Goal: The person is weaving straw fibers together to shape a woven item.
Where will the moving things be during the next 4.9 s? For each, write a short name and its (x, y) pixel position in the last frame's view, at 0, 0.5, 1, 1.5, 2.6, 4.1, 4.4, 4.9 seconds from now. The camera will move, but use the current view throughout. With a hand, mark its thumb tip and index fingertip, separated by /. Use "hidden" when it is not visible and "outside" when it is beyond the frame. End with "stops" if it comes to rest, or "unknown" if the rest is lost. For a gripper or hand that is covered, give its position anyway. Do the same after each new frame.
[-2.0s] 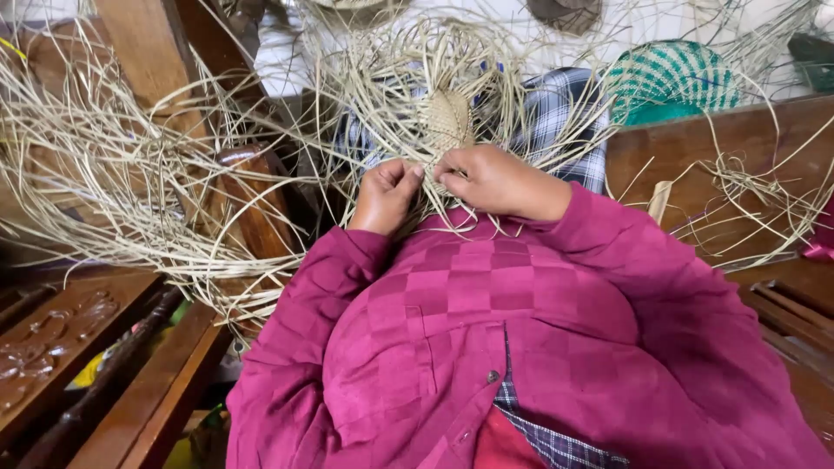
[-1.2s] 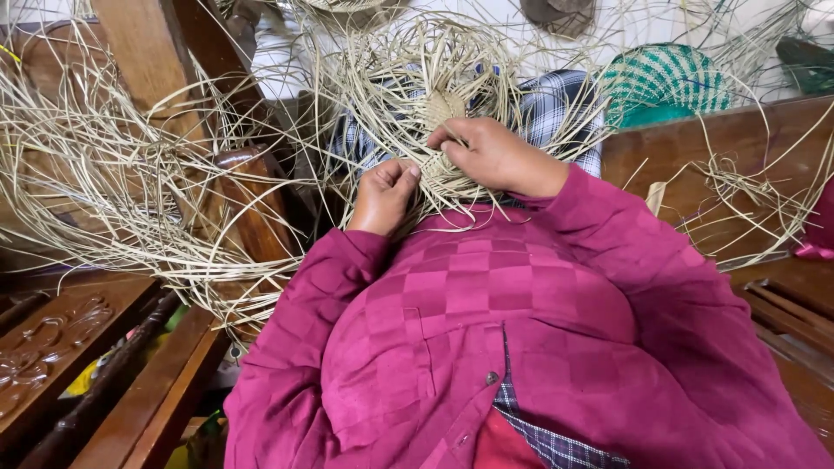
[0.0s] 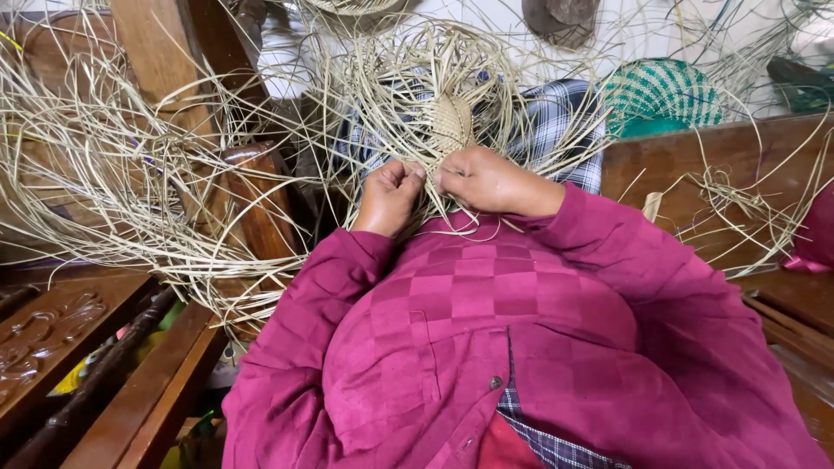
right hand: (437, 176)/(445, 193) (442, 176)/(430, 173) (436, 164)/(430, 159) (419, 164)/(428, 153) (428, 161)/(435, 159) (442, 188)/(465, 187) (441, 190)/(459, 182) (441, 186)/(438, 191)

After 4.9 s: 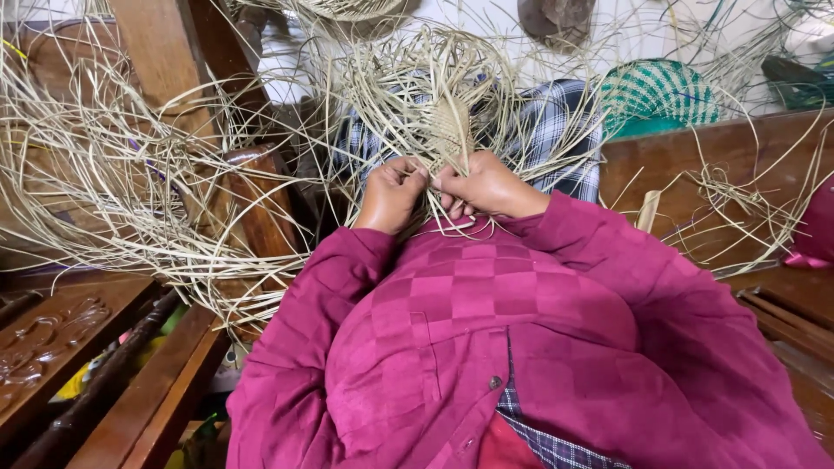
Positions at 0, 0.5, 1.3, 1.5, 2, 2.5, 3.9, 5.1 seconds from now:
partly woven straw piece with loose fibers: (448, 132) (444, 121) (448, 113) (441, 113) (440, 111) (443, 129) (447, 124) (445, 114)
right hand: (440, 185)/(437, 190) (433, 164)/(420, 151) (436, 160)/(430, 166) (434, 156)/(428, 164) (422, 157)/(425, 161) (443, 194)/(443, 192) (444, 169)/(438, 168) (432, 156)/(446, 153)

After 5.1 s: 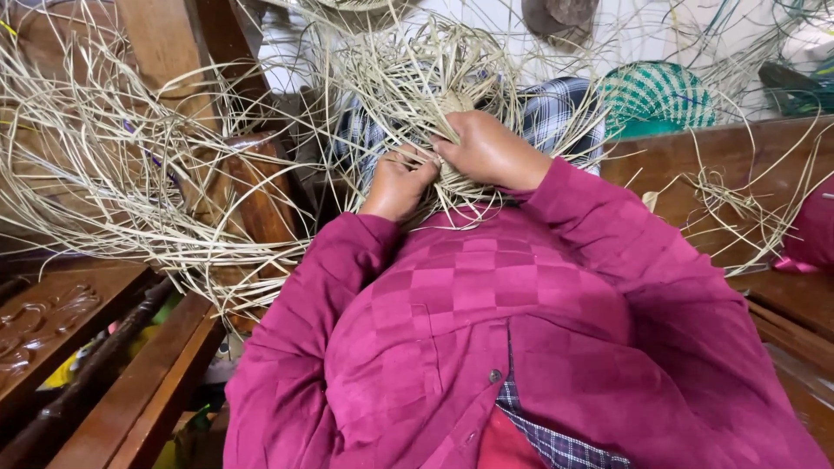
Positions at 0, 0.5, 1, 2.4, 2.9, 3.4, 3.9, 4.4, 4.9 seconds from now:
partly woven straw piece with loose fibers: (451, 108) (453, 112) (453, 125) (455, 124) (460, 117) (456, 110) (453, 110) (456, 119) (457, 121)
left hand: (439, 168)/(438, 169) (445, 161)/(445, 161) (445, 149)/(449, 152) (437, 167)/(442, 167) (438, 157)/(445, 154) (445, 163)/(448, 164) (445, 164)/(445, 168) (445, 158)/(450, 162) (449, 154)/(453, 157)
right hand: (436, 150)/(450, 148) (443, 154)/(455, 153) (444, 188)/(450, 180) (453, 181)/(469, 185) (457, 166)/(454, 168) (454, 154)/(455, 147) (441, 148)/(465, 150) (467, 178)/(470, 172) (465, 180)/(483, 175)

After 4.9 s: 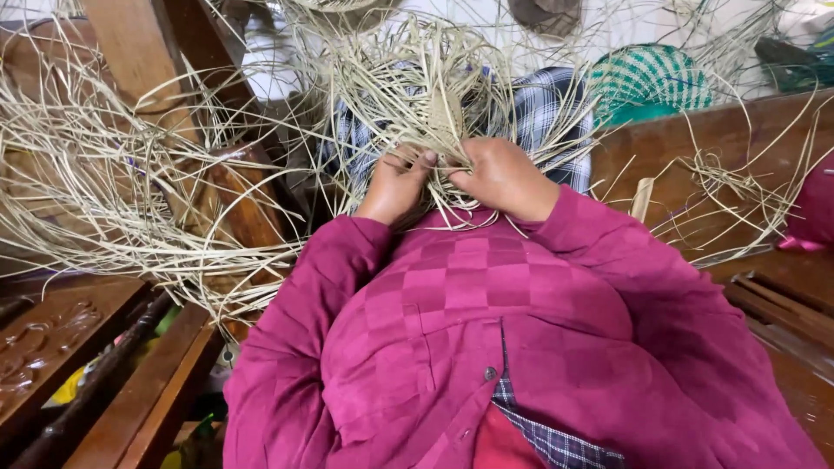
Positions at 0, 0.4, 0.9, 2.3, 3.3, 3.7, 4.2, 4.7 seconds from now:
left hand: (435, 154)/(440, 156) (439, 157)/(444, 153) (439, 159)/(440, 149) (443, 163)/(443, 162) (437, 155)/(437, 164) (448, 154)/(450, 153) (453, 155)/(451, 151) (454, 163)/(448, 153)
right hand: (453, 179)/(471, 173) (459, 173)/(477, 167) (470, 173)/(474, 165) (442, 159)/(445, 140) (464, 165)/(461, 156) (455, 162)/(460, 166) (456, 163)/(450, 159) (448, 141)/(445, 127)

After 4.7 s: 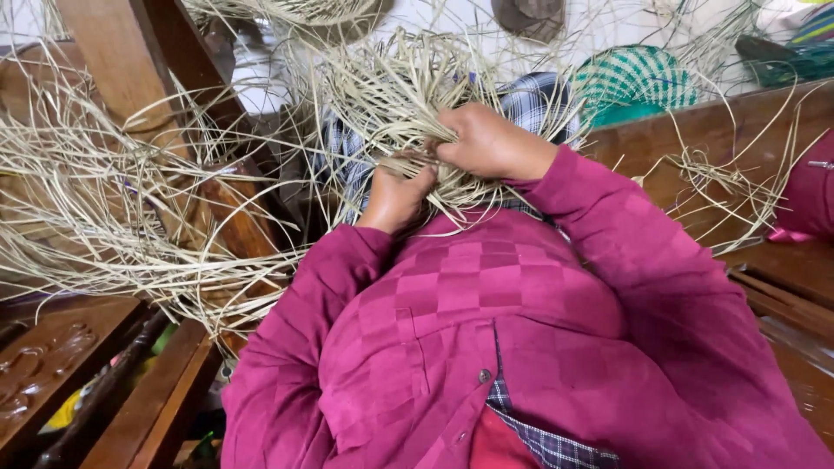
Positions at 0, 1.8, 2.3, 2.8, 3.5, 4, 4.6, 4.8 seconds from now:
single long straw strand: hidden hidden hidden (258, 46) (291, 27) (252, 34) (245, 39) (242, 46)
left hand: (445, 169)/(438, 160) (422, 151)/(421, 159) (413, 152)/(412, 162) (339, 65)/(335, 72) (369, 201)/(321, 184) (393, 178)/(391, 172) (415, 162)/(420, 162) (414, 156)/(407, 151)

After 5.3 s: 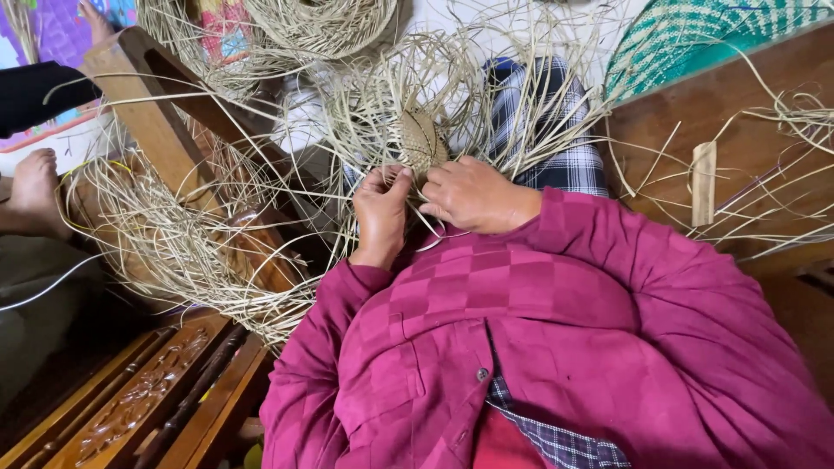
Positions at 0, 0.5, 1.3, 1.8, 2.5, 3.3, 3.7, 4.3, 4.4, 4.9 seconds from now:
partly woven straw piece with loose fibers: (417, 142) (415, 132) (415, 128) (417, 131) (437, 154) (407, 147) (404, 148) stops
left hand: (411, 168)/(408, 170) (414, 176)/(409, 173) (415, 158)/(413, 164) (421, 168)/(415, 169) (428, 181)/(425, 175) (411, 186)/(412, 181) (395, 199)/(397, 204) (219, 372)/(214, 374) (166, 408)/(140, 409) (378, 213)/(380, 204)
right hand: (421, 210)/(438, 196) (416, 168)/(413, 161) (412, 180)/(416, 174) (414, 196)/(417, 189) (374, 242)/(374, 240) (404, 179)/(390, 115) (402, 178)/(403, 122) (391, 173)/(403, 117) stops

